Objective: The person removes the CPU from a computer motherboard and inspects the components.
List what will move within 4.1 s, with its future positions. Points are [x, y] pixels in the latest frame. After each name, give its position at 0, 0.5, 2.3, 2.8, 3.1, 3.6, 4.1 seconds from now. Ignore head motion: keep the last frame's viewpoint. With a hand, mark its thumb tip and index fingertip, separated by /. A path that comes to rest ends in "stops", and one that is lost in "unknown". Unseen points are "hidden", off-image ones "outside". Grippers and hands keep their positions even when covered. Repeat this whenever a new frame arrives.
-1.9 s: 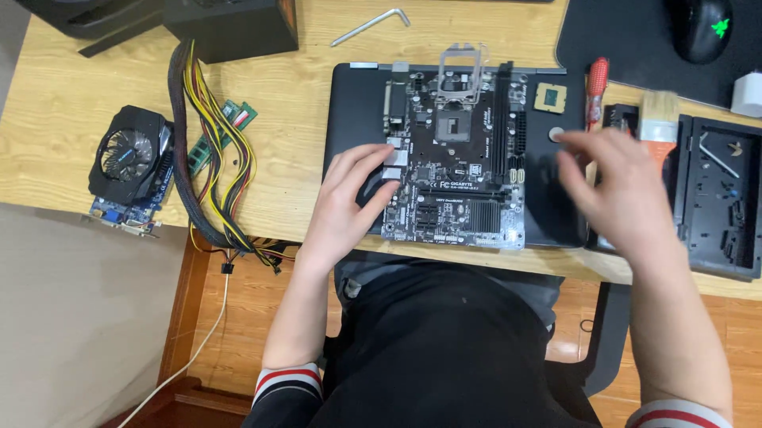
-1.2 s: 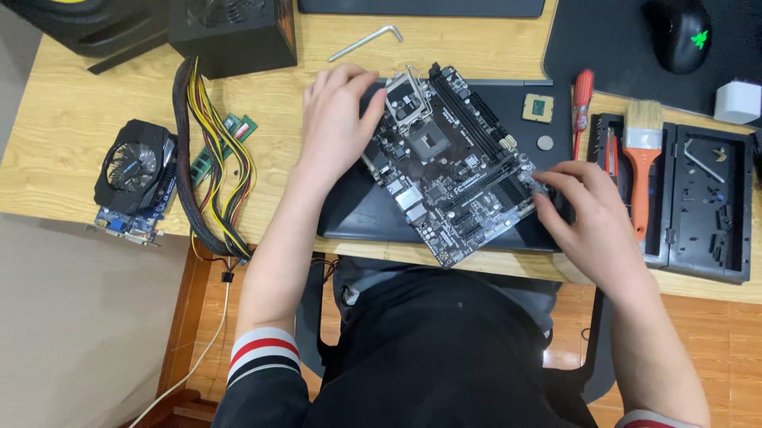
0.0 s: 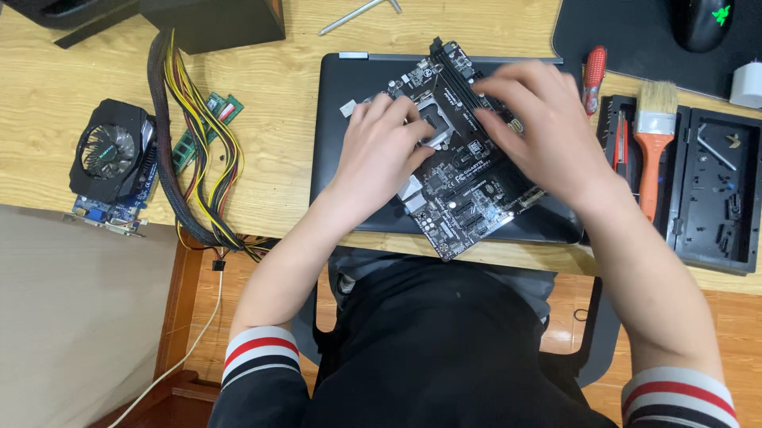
left hand: [428, 155]/[430, 138] [434, 160]/[417, 104] [432, 159]/[417, 105] [435, 141]/[415, 76] [410, 100]/[406, 87] [374, 75]/[370, 68] [366, 35]/[367, 39]
right hand: [483, 119]/[482, 91] [447, 71]/[449, 62] [466, 122]/[466, 110] unknown

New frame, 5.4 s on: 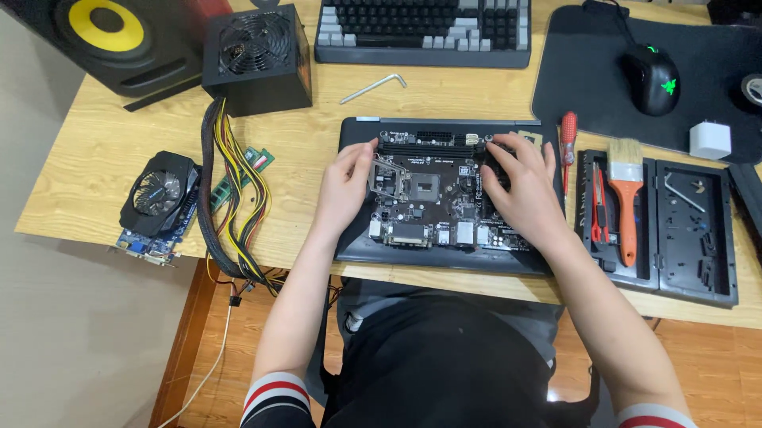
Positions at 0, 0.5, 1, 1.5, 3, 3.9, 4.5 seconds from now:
left hand: [369, 148]/[377, 145] [372, 151]/[378, 146] [365, 148]/[373, 149] [364, 149]/[370, 166] [376, 139]/[378, 134] [372, 134]/[375, 123] [391, 250]/[386, 209]
right hand: [483, 172]/[488, 149] [478, 174]/[483, 145] [482, 176]/[483, 152] [487, 172]/[483, 149] [487, 167]/[489, 147] [478, 161]/[486, 140] [564, 250]/[565, 225]

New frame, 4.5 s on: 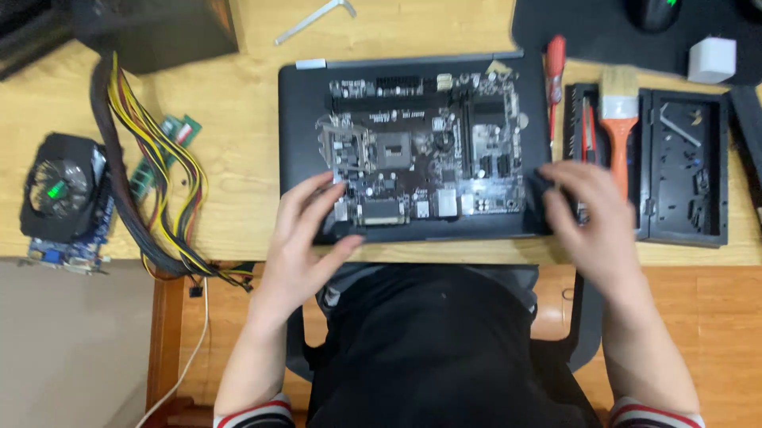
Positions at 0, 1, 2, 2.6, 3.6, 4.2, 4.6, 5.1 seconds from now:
black motherboard: [421, 147] [415, 152] [421, 159] [419, 160] stops
red-handled screwdriver: [554, 83] hidden [487, 136] [480, 137] [506, 138] [482, 146] stops
left hand: [353, 229]/[339, 183] [412, 237]/[407, 199] [395, 201]/[400, 188] [410, 203]/[402, 183] [408, 205]/[401, 182] [406, 203]/[403, 180] [393, 201]/[402, 181] [392, 204]/[402, 182]

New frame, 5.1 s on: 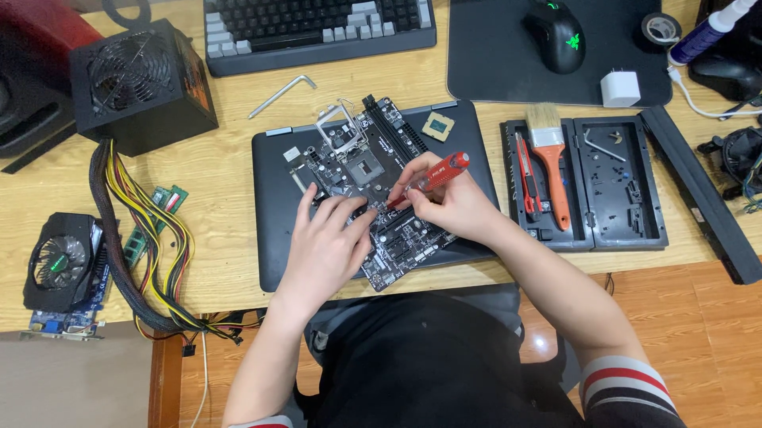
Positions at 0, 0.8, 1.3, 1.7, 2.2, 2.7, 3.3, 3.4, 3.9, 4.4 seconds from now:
black motherboard: [376, 194] [381, 184] [381, 184] [381, 178] [382, 177] [377, 179] [384, 183] [384, 183] [384, 183] [378, 192]
red-handled screwdriver: [431, 178] [472, 218] [487, 237] [578, 206] [613, 130] [618, 132] [478, 270] [493, 270] [494, 296] [554, 196]
small silver hex key: [604, 147] [604, 147] [604, 147] [604, 147] [604, 147] [586, 112] [448, 248] [465, 247] [450, 249] [402, 237]
left hand: [364, 233]/[371, 213] [379, 238]/[381, 227] [353, 229]/[360, 234] [375, 224]/[379, 207] [353, 215]/[359, 197] [352, 221]/[355, 205] [448, 274]/[445, 259] [462, 271]/[459, 257] [430, 262]/[433, 248] [345, 195]/[345, 181]
right hand: [410, 196]/[405, 180] [463, 219]/[457, 206] [479, 250]/[471, 227] [563, 197]/[559, 193] [606, 138]/[616, 130] [592, 144]/[606, 146] [460, 280]/[456, 253] [473, 279]/[472, 253] [470, 291]/[468, 267] [559, 187]/[521, 192]

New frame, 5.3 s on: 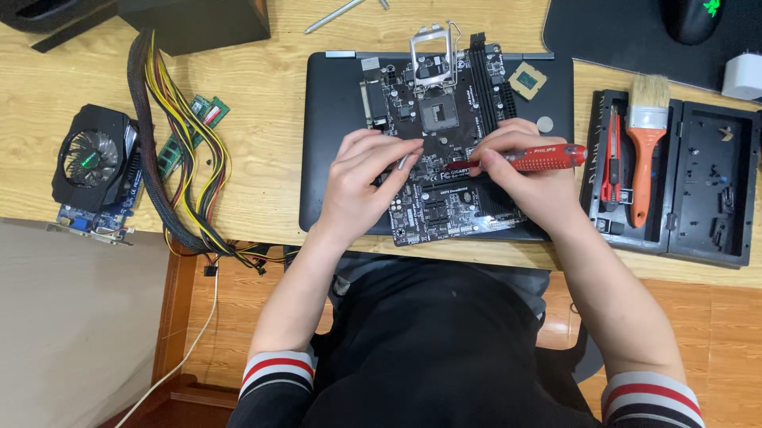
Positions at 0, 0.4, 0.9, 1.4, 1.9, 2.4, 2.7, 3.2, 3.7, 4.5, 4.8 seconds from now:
red-handled screwdriver: [519, 160] [517, 160] [512, 161] [517, 153] [513, 162] [508, 166] [504, 164] stops
small silver hex key: [402, 162] [406, 163] [413, 165] [408, 167] [400, 170] [406, 166] [413, 166] stops
right hand: [482, 155]/[480, 158] [479, 157]/[476, 158] [476, 160]/[475, 162] [473, 163]/[477, 143] [466, 174]/[462, 164] [464, 176]/[458, 168] [461, 172]/[459, 164] [459, 178]/[459, 169] [460, 175]/[458, 164] [459, 179]/[457, 172] [459, 180]/[458, 173]

